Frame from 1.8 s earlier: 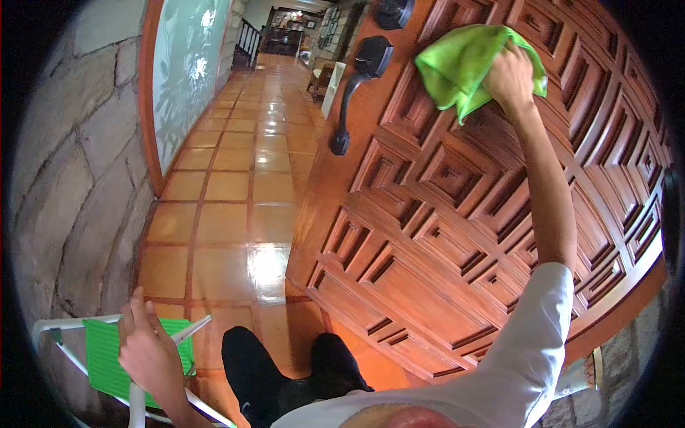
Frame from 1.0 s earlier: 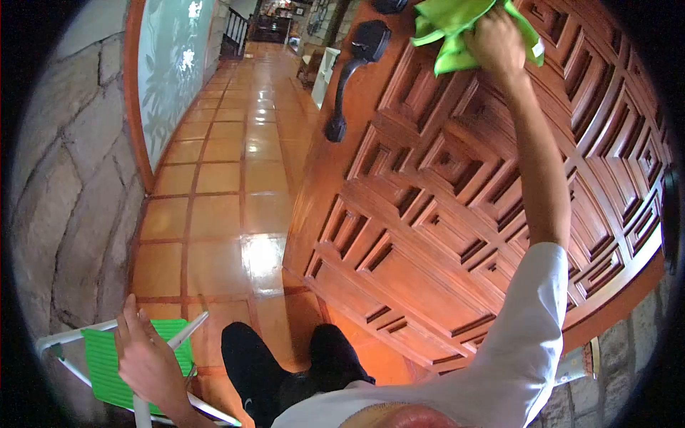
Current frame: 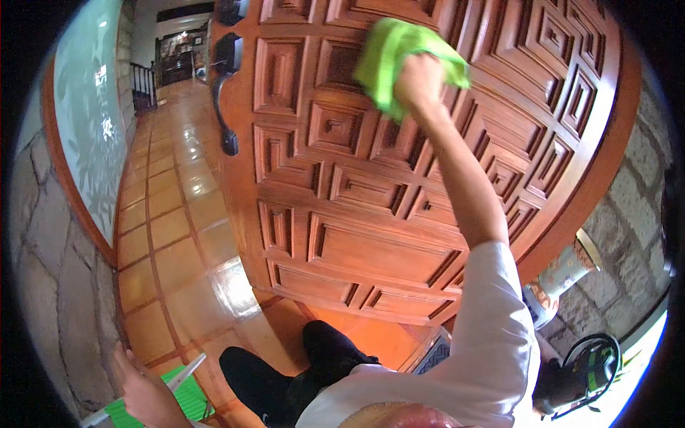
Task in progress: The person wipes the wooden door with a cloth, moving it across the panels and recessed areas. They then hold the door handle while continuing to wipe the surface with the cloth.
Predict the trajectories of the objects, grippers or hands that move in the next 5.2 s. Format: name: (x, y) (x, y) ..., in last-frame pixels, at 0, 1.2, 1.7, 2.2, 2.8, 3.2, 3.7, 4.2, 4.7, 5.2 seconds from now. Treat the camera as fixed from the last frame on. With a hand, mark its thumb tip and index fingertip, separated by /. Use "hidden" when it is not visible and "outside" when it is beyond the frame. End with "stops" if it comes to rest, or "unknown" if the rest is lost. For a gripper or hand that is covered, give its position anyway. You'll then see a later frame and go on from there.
green cleaning cloth: (405, 60) (246, 16) (263, 7) (244, 13) (248, 15) (234, 12) (238, 39) (241, 57) (226, 66) (231, 59)
left hand: (129, 352)/(116, 339) (130, 357)/(119, 349) (130, 357)/(120, 350) (130, 363)/(118, 354) (125, 368)/(114, 359) (123, 373)/(110, 363) (121, 378)/(107, 364) (121, 386)/(109, 379) stops
right hand: (402, 69)/(407, 71) (256, 22)/(259, 18) (252, 8)/outside (244, 12)/outside (247, 18)/(254, 16) (224, 7)/outside (226, 41)/(234, 29) (240, 55)/(239, 44) (231, 61)/(235, 48) (234, 57)/(235, 47)

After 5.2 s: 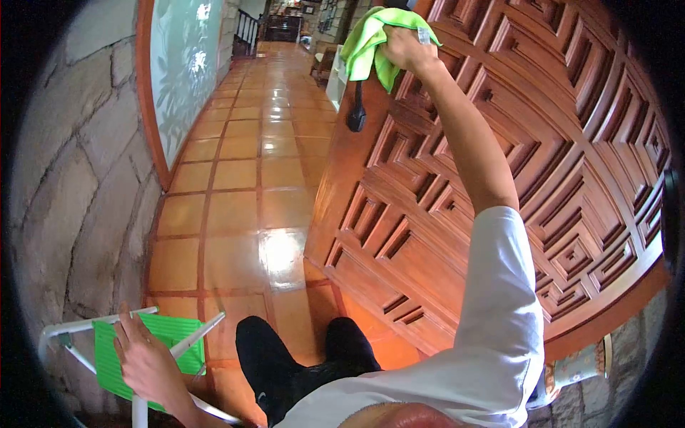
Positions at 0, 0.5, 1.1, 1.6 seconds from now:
green cleaning cloth: (381, 41) (429, 62) (484, 97) (578, 177)
left hand: (135, 319)/(123, 308) (138, 318)/(123, 303) (140, 322)/(126, 317) (135, 324)/(128, 323)
right hand: (386, 40)/(387, 31) (439, 73)/(440, 74) (490, 110)/(488, 113) (572, 169)/(588, 152)

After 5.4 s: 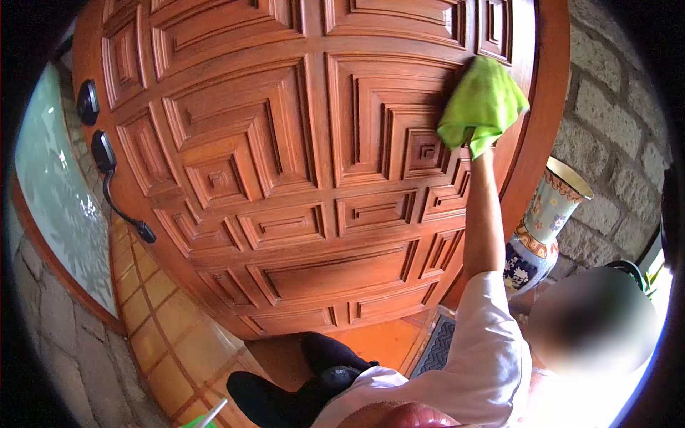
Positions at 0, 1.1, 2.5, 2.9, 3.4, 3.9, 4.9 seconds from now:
green cleaning cloth: (482, 105) (493, 106) (143, 193) (158, 209) (148, 177) (153, 158) (146, 220)
left hand: (123, 424)/outside outside (103, 207)/(115, 211) (103, 207)/(114, 209) (101, 209)/(114, 211) stops
right hand: (459, 90)/(476, 72) (465, 93)/(478, 80) (134, 185)/(125, 166) (157, 197)/(158, 188) (153, 172)/(146, 156) (150, 158)/(147, 147) (149, 204)/(145, 191)

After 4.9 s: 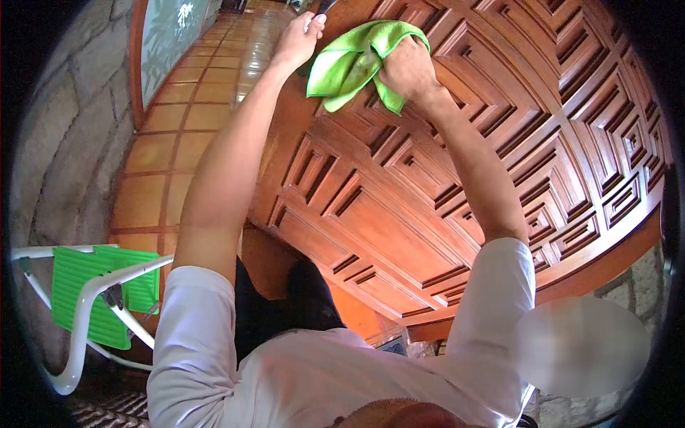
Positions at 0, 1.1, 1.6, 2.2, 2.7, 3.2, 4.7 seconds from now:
green cleaning cloth: (360, 61) (340, 59) (311, 83) (284, 97) (309, 97) (290, 64) (333, 44)
left hand: (323, 14)/(320, 24) (305, 11)/(317, 23) (311, 15)/(312, 30) (311, 10)/(310, 25) (308, 9)/(311, 24) (277, 8)/(292, 20) (307, 31)/(314, 26)
right hand: (379, 57)/(384, 47) (348, 60)/(363, 47) (316, 90)/(316, 72) (292, 96)/(294, 86) (316, 97)/(315, 82) (297, 60)/(326, 20) (326, 46)/(341, 24)

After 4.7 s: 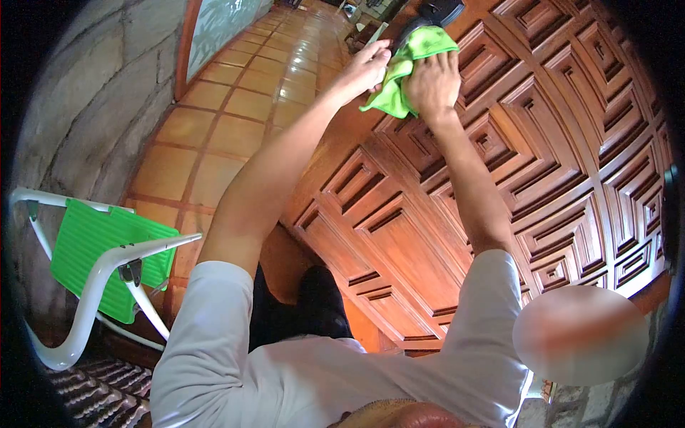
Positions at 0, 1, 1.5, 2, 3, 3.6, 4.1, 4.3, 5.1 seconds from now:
green cleaning cloth: (409, 66) (419, 20) (415, 34) (415, 72) (536, 153) (607, 188) (569, 181) (591, 263) (583, 218)
left hand: (389, 47)/(393, 44) (388, 54)/(386, 51) (392, 52)/(386, 58) (389, 58)/(389, 45) stops
right hand: (402, 67)/(419, 48) outside (434, 23)/outside (419, 74)/(429, 50) (545, 160)/(561, 142) (598, 181)/(609, 172) (568, 178)/(577, 157) (590, 259)/(596, 255) (583, 199)/(598, 188)

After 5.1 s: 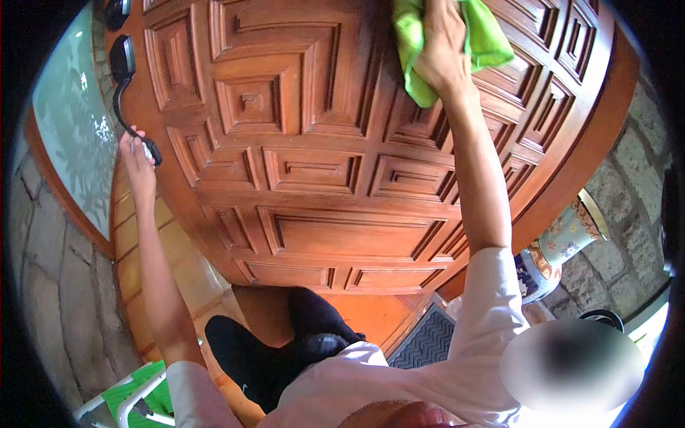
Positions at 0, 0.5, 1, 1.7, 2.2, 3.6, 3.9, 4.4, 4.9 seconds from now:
green cleaning cloth: (447, 41) (381, 104) (379, 147) (359, 163) (332, 89) (241, 62) (249, 85) (271, 134) (266, 138)
right hand: (423, 22)/outside (351, 107)/(360, 70) (361, 138)/(367, 105) (337, 171)/(332, 150) (301, 92)/(305, 65) (223, 46)/(201, 24) (219, 84)/(222, 58) (248, 139)/(249, 124) (252, 151)/(252, 140)

